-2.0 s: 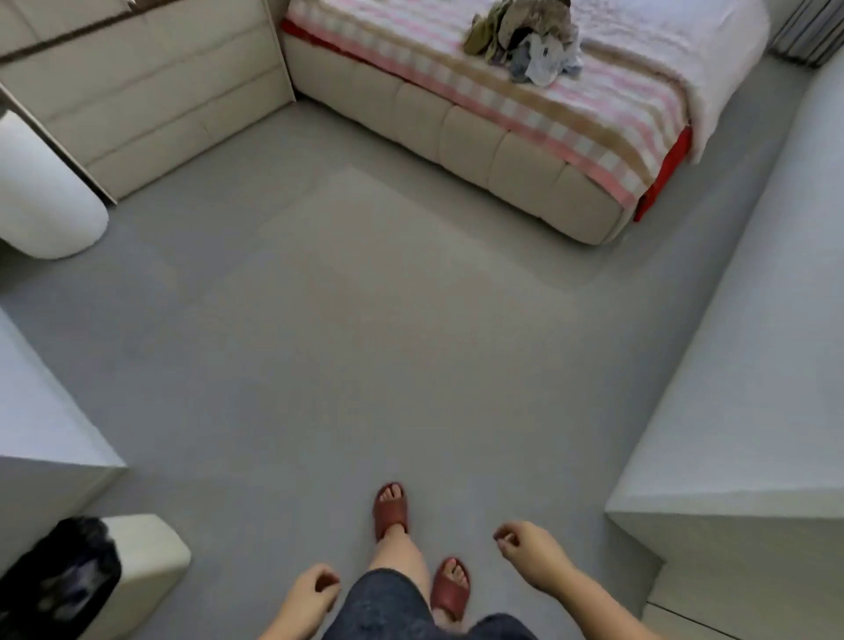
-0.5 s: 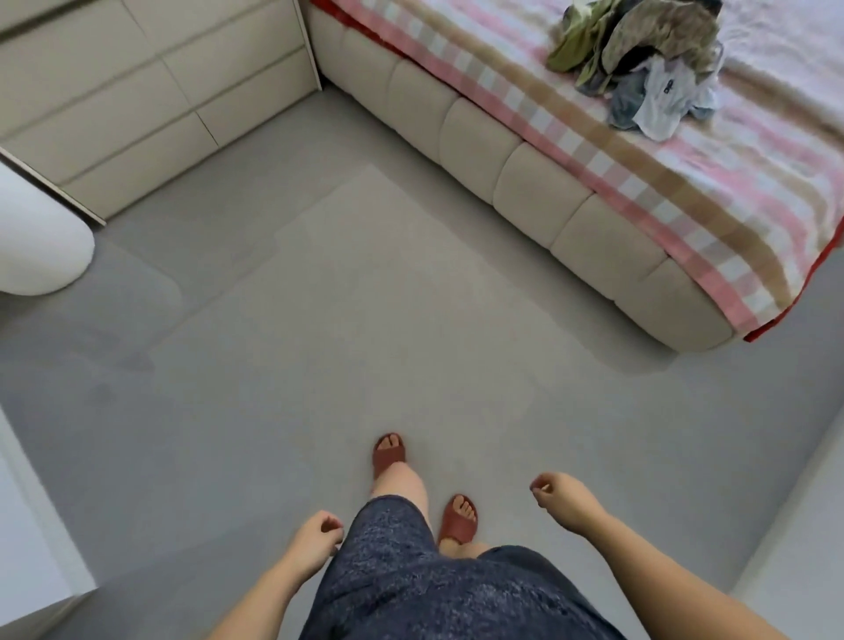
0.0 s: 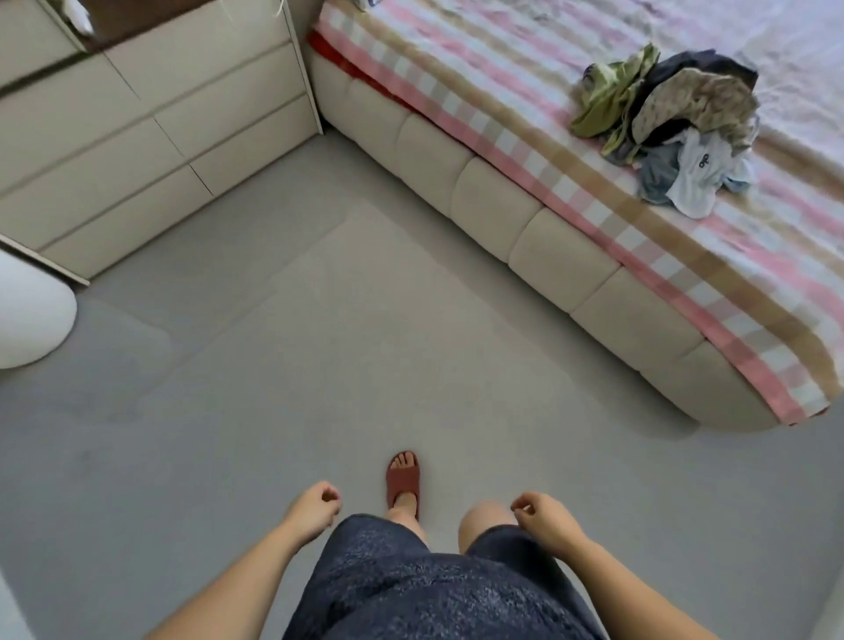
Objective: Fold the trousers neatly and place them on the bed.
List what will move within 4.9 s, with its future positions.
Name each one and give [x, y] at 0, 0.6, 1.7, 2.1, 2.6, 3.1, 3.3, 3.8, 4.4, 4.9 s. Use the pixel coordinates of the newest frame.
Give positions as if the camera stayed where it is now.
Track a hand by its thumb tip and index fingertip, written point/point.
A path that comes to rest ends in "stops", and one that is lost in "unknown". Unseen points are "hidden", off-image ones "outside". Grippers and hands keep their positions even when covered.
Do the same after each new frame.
beige patterned trousers: [694, 100] [694, 100] [694, 100] [694, 100] [694, 100] [703, 87] [719, 47] outside outside outside
left hand: [334, 506]/[337, 508] [435, 320]/[441, 314] [463, 124]/[470, 118] [555, 73]/[558, 73] [629, 68]/[632, 71] [653, 86]/[660, 85] [677, 49]/[687, 46] outside outside outside
right hand: [517, 510]/[511, 510] [583, 384]/[577, 391] [571, 175]/[565, 182] [608, 147]/[601, 152] [659, 84]/[658, 86] [660, 95]/[661, 96] [687, 39]/[687, 43] outside outside outside

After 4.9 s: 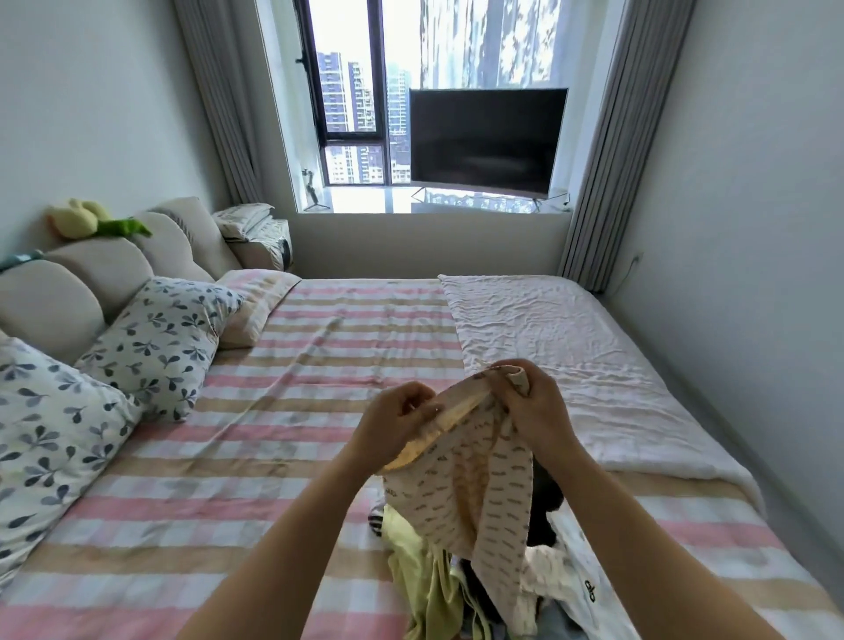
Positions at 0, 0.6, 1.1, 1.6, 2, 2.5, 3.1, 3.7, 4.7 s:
beige patterned trousers: [468, 482] [452, 457] [415, 459] [424, 510] [412, 511] [359, 553] [218, 521] [238, 376] [288, 532]
left hand: [441, 405]/[438, 410] [366, 347]/[377, 358] [362, 355]/[363, 363] [418, 410]/[426, 402] [386, 414]/[385, 408] [325, 456]/[327, 444] [198, 428]/[208, 417] [200, 289]/[209, 292] [259, 557]/[258, 566]
right hand: [488, 372]/[485, 371] [513, 353]/[515, 353] [466, 367]/[476, 377] [424, 407]/[416, 411] [425, 423]/[411, 411] [375, 440]/[366, 428] [251, 411]/[240, 403] [261, 293]/[256, 286] [303, 563]/[297, 560]

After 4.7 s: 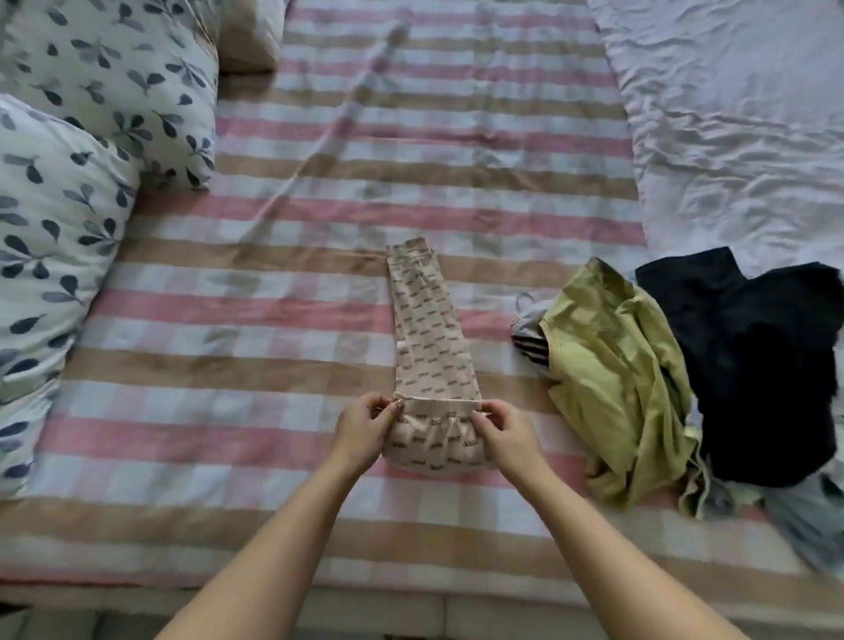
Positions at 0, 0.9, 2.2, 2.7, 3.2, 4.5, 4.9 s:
beige patterned trousers: [433, 369] [437, 409] [426, 417] [427, 381] [426, 365] [424, 394] [424, 432]
left hand: [398, 403]/[402, 416] [418, 533]/[414, 521] [384, 348]/[388, 350] [411, 275]/[412, 276] [414, 244]/[399, 233] [392, 514]/[400, 513] [386, 517]/[390, 531]
right hand: [470, 416]/[461, 412] [461, 542]/[471, 523] [460, 343]/[463, 336] [444, 270]/[446, 277] [455, 248]/[463, 243] [460, 521]/[453, 517] [463, 517]/[455, 520]

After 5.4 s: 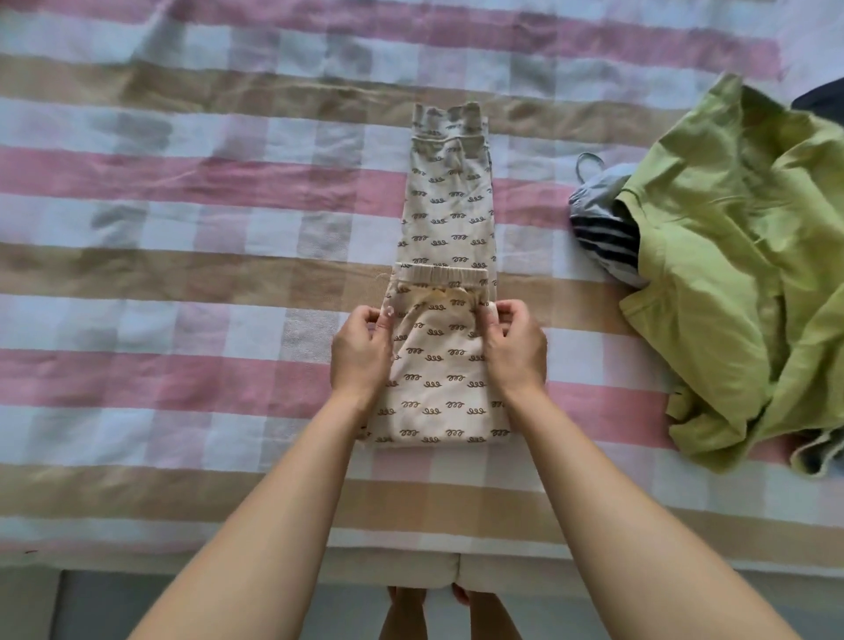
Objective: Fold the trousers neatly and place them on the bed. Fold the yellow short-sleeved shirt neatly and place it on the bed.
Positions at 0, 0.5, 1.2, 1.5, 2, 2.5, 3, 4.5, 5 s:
beige patterned trousers: [442, 303] [443, 303] [455, 366] [451, 365] [464, 375] [452, 430] [454, 424] [277, 67] [295, 139]
left hand: [389, 304]/[390, 322] [391, 405]/[386, 408] [416, 314]/[390, 299] [426, 189]/[411, 187] [450, 259]/[448, 239] [400, 513]/[413, 507] [445, 361]/[434, 318] [242, 81]/[219, 55] [282, 155]/[264, 106]
right hand: [482, 302]/[485, 309] [483, 418]/[481, 428] [507, 320]/[509, 310] [474, 180]/[486, 191] [514, 257]/[520, 251] [496, 511]/[486, 499] [458, 375]/[471, 330] [310, 73]/[305, 57] [315, 185]/[331, 121]

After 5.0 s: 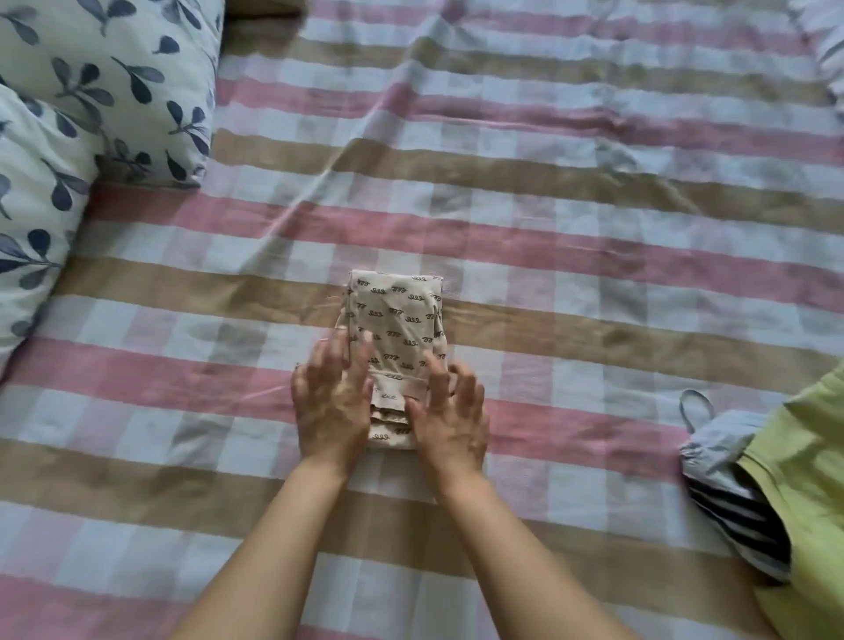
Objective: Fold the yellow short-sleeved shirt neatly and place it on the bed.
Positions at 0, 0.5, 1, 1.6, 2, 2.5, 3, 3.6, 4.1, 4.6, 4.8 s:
yellow short-sleeved shirt: [804, 495] [804, 495] [795, 506] outside outside [587, 613] outside hidden outside outside outside
left hand: [372, 380]/[361, 334] [519, 468]/[525, 444] [841, 603]/outside unknown
right hand: [400, 408]/[425, 351] [603, 493]/[595, 454] [841, 629]/outside outside outside outside outside unknown

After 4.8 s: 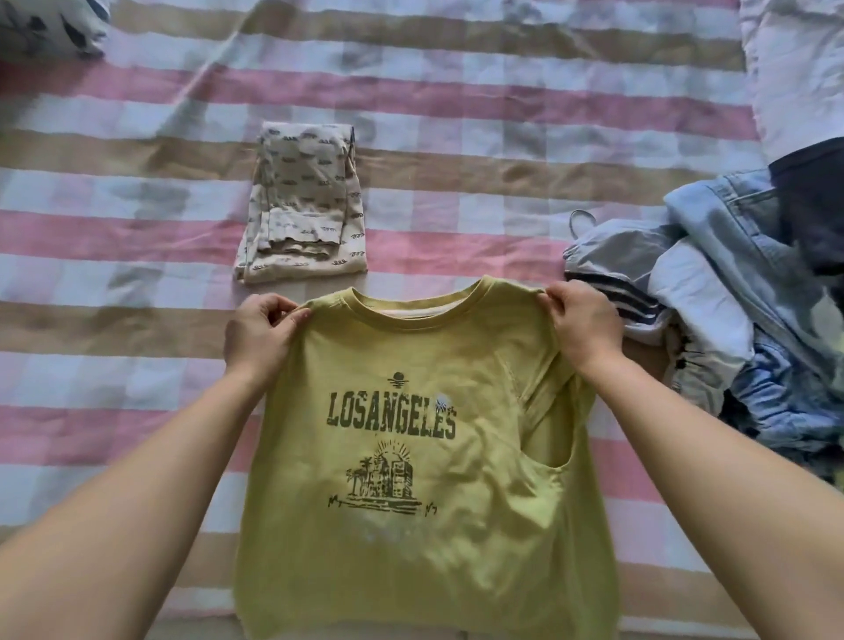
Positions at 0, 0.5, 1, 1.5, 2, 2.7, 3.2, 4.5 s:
yellow short-sleeved shirt: [419, 455] [418, 457] [418, 462] [470, 466] [470, 471] [399, 378] [397, 379] [421, 380]
left hand: [307, 305]/[299, 308] [270, 450]/[258, 440] [252, 484]/[263, 483] [290, 490]/[308, 488] [334, 339]/[324, 338] [246, 201]/[237, 201] [244, 385]/[218, 354] [273, 582]/[263, 544]
right hand: [542, 292]/[546, 299] [518, 464]/[534, 458] [562, 489]/[567, 487] [653, 478]/[652, 458] [548, 333]/[566, 306] [510, 225]/[511, 215] [539, 404]/[544, 376] [630, 575]/[626, 544]

